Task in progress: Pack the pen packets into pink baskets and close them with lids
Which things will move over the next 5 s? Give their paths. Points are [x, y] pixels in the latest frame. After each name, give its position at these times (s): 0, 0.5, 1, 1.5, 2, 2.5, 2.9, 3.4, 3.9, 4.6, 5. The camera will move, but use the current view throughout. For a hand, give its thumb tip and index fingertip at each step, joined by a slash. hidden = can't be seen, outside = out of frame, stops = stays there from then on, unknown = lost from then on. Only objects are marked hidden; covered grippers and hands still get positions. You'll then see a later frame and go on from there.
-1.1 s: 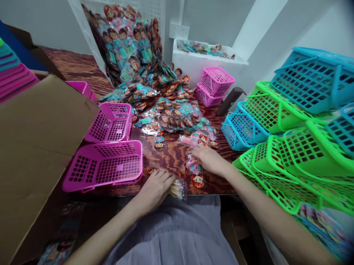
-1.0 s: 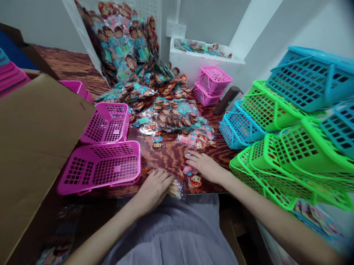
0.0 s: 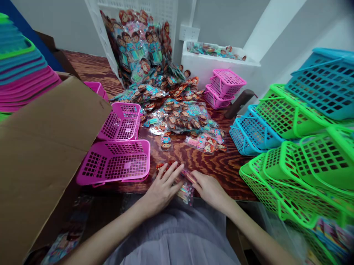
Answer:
stack of multicolored pen packets: [179, 187] [178, 182] [181, 184] [180, 183] [182, 181] [182, 180] stops
boy pen packet: [166, 141] [166, 141] [170, 159] [179, 158] hidden hidden hidden hidden hidden hidden hidden
bunch of pink girl pen packets: [200, 144] [200, 144] [200, 144] [200, 144] [200, 144] [205, 153] [206, 154] [204, 153] [204, 153] [201, 154] [190, 148]
left hand: [177, 188]/[183, 183] [177, 187]/[185, 175] [178, 187]/[185, 178] [179, 187]/[185, 177] [179, 186]/[187, 176] stops
right hand: [193, 182]/[189, 178] [178, 150]/[175, 153] [175, 155]/[170, 154] [185, 160]/[186, 155] [190, 156]/[190, 158] [213, 157]/[204, 158] [216, 157]/[216, 151] [209, 158]/[213, 158] [207, 156]/[212, 153] [204, 151]/[205, 154] [189, 150]/[190, 148]

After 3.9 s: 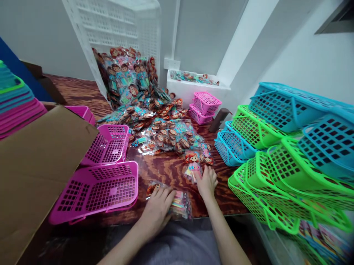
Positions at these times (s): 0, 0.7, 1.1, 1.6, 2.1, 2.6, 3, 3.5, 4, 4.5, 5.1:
bunch of pink girl pen packets: [194, 169] [190, 171] [180, 165] [174, 178] [175, 181] [177, 185] hidden hidden hidden hidden hidden
pink girl pen packet: hidden hidden hidden hidden hidden [208, 153] [208, 153] [194, 160] [205, 186] [206, 194] [202, 197]
pink boy pen packet: hidden hidden hidden hidden hidden hidden hidden [188, 160] [182, 165] stops
right hand: [197, 172]/[201, 169] [193, 168]/[194, 170] [179, 167]/[180, 166] [181, 186]/[178, 167] [181, 191]/[180, 180] [185, 192]/[180, 187] [187, 177]/[185, 178] [196, 164]/[199, 157] [198, 171]/[195, 163] [209, 176]/[210, 171] [207, 200]/[208, 204]

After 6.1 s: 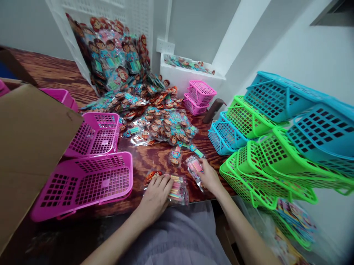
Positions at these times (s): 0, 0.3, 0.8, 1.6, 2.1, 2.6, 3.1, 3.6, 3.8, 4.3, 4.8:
stack of multicolored pen packets: [170, 188] [170, 188] [170, 187] [170, 188] [172, 190] [174, 194] stops
pink girl pen packet: [196, 170] [199, 168] [192, 156] [195, 164] [190, 153] [179, 179] hidden hidden hidden hidden hidden
green boy pen packet: [195, 149] [195, 149] [181, 147] [178, 165] [178, 165] [178, 165] [178, 165] [178, 166] [172, 169] stops
left hand: [166, 197]/[174, 182] [166, 197]/[174, 182] [164, 196]/[173, 182] [165, 197]/[174, 181] [169, 199]/[176, 187] [169, 201]/[176, 190] [166, 200]/[176, 190] [169, 200]/[176, 182] stops
right hand: [197, 172]/[196, 164] [198, 169]/[200, 167] [191, 159]/[191, 156] [194, 159]/[196, 157] [189, 155]/[192, 151] [179, 185]/[176, 176] [183, 170]/[176, 179] [185, 163]/[181, 164] [185, 155]/[176, 154] [179, 158]/[179, 157] [182, 163]/[183, 160]

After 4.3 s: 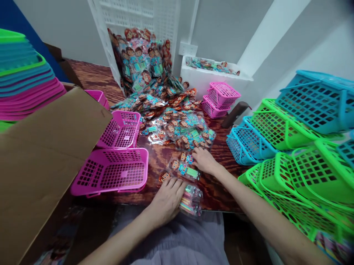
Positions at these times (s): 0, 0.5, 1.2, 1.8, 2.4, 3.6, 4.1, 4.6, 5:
pink boy pen packet: [189, 159] [190, 162] [191, 157] [182, 168] hidden hidden hidden hidden hidden
green boy pen packet: hidden hidden hidden hidden hidden hidden hidden [203, 131] [208, 137]
left hand: [179, 203]/[188, 184] [179, 203]/[187, 184] [181, 203]/[187, 184] [180, 204]/[186, 185] [183, 204]/[185, 190] [174, 204]/[185, 181] [174, 204]/[184, 181] [172, 196]/[184, 181] [173, 204]/[186, 181]
right hand: [192, 161]/[193, 159] [195, 166]/[197, 163] [194, 166]/[196, 171] [183, 172]/[187, 170] [188, 185]/[183, 183] [205, 154]/[208, 154] [215, 137]/[212, 136] [210, 132]/[204, 127] [211, 140]/[214, 137]

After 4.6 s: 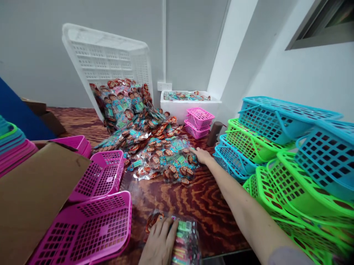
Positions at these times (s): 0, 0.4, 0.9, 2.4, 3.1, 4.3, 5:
stack of multicolored pen packets: [177, 239] [177, 234] [180, 238] [171, 232] [176, 218] [109, 227] [109, 223]
green boy pen packet: [190, 154] [195, 159] [180, 194] hidden hidden hidden hidden
left hand: [167, 245]/[178, 219] [167, 259]/[179, 220] [175, 256]/[180, 222] [146, 218]/[148, 202] outside/[139, 239] outside/[45, 253] [77, 254]/[64, 235]
right hand: [197, 154]/[190, 149] [199, 163]/[202, 159] [190, 201]/[185, 197] [183, 248]/[171, 214] [185, 237]/[174, 208] [111, 227]/[111, 224] [105, 226]/[100, 213]

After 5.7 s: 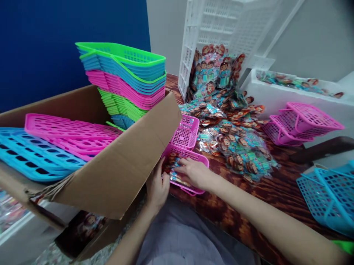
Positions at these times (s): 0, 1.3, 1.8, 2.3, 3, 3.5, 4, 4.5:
stack of multicolored pen packets: [179, 171] [174, 160] stops
bunch of green pen packets: hidden hidden hidden [254, 170] [250, 184] [236, 197] [232, 202] [230, 205]
bunch of green boy pen packets: hidden hidden hidden hidden [248, 169] [248, 169] [232, 169] [224, 175]
left hand: [164, 171]/[165, 156] [177, 177]/[178, 165] unknown
right hand: [178, 175]/[176, 171] [214, 155]/[206, 152] [257, 133]/[257, 132] [250, 140]/[250, 141] [246, 195]/[249, 179] [239, 206]/[234, 195] [241, 171]/[235, 163] [230, 182]/[231, 173]

